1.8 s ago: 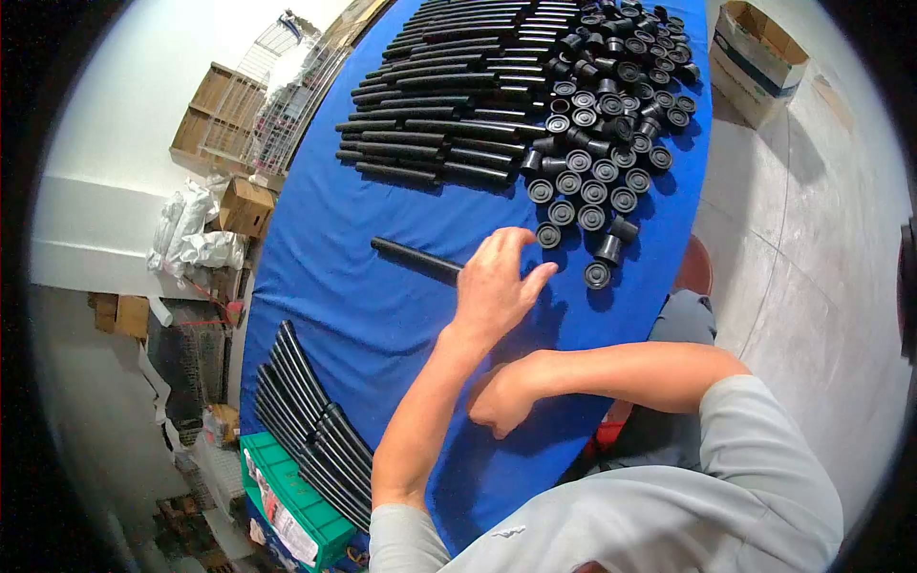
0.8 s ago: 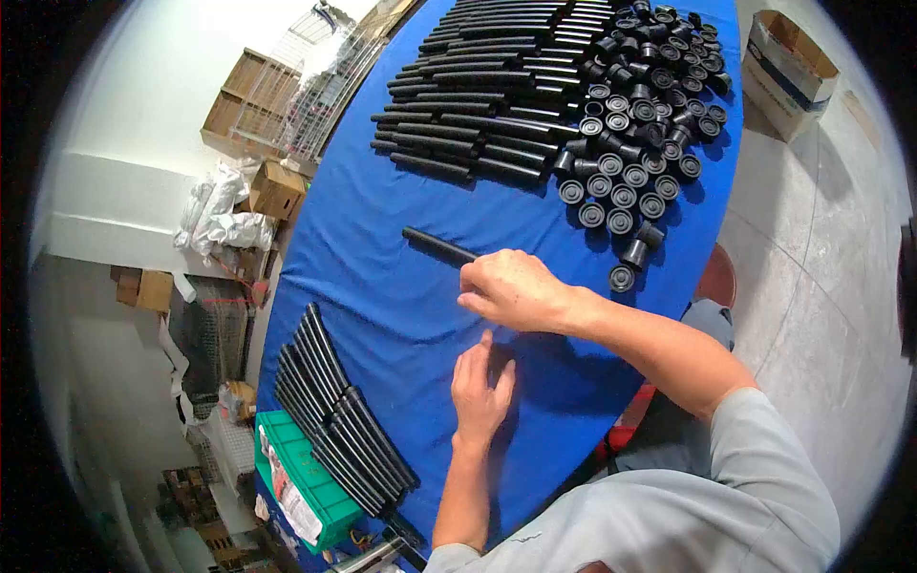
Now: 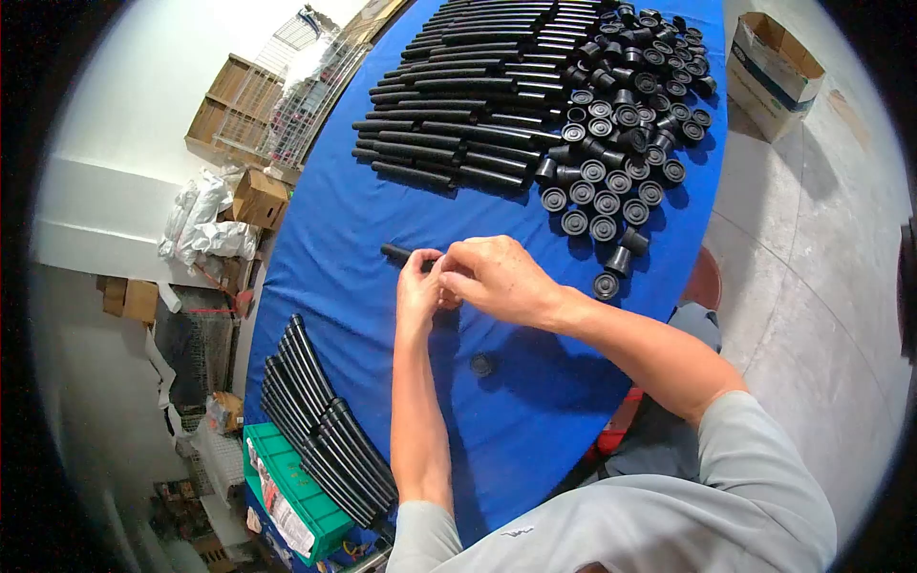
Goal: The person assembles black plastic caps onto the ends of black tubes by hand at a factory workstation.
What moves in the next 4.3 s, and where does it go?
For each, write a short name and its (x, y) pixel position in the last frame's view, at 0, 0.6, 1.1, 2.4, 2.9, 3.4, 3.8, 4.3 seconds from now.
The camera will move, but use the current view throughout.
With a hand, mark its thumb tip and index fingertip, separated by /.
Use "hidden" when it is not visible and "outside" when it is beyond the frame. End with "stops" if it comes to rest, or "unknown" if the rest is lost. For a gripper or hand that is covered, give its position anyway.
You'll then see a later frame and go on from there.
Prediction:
black plastic tube: (427, 262) (452, 374) (451, 402) (440, 400) (429, 413) (390, 359) (408, 337) (420, 336)
black plastic end cap: (483, 364) hidden hidden hidden hidden hidden (443, 314) (439, 317)
left hand: (444, 256)/(441, 255) (416, 389)/(421, 376) (452, 426)/(427, 406) (411, 427)/(425, 403) (408, 417)/(421, 397) (391, 352)/(381, 341) (409, 334)/(402, 318) (417, 334)/(406, 323)
right hand: (447, 278)/(452, 273) (437, 394)/(427, 379) (443, 423)/(425, 403) (441, 414)/(410, 393) (454, 413)/(432, 396) (485, 372)/(475, 364) (451, 330)/(446, 305) (442, 329)/(441, 306)

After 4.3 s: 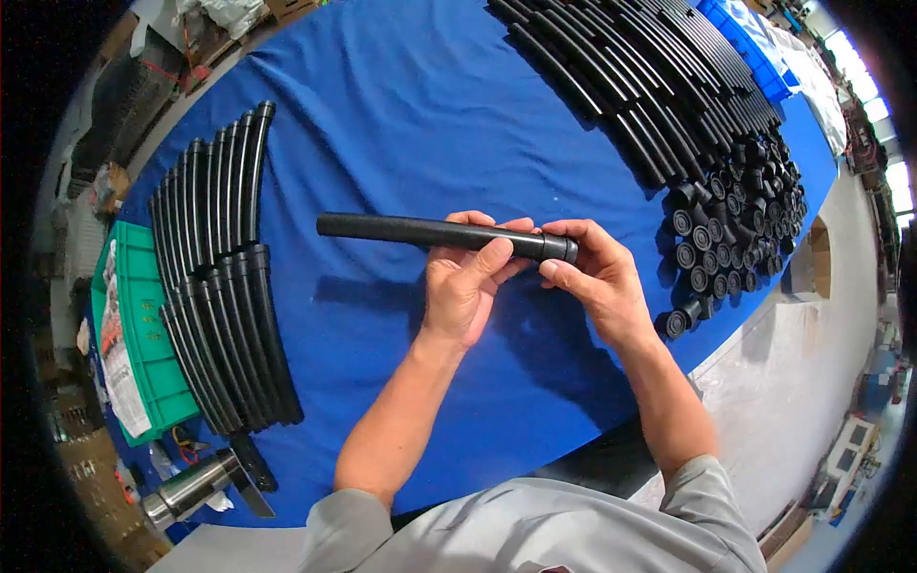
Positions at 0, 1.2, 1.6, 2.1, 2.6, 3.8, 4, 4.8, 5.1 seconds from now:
black plastic tube: (434, 232) (457, 231) (465, 226) (492, 225) stops
black plastic end cap: (559, 249) (576, 260) (566, 261) (577, 264) (574, 265) (570, 272) stops
left hand: (500, 243)/(488, 219) (505, 240)/(502, 224) (518, 248)/(512, 217) (465, 221)/(471, 203) (465, 219)/(467, 204) (455, 215)/(462, 205) (450, 216)/(461, 205) (459, 221)/(467, 211) (466, 218)/(470, 208)

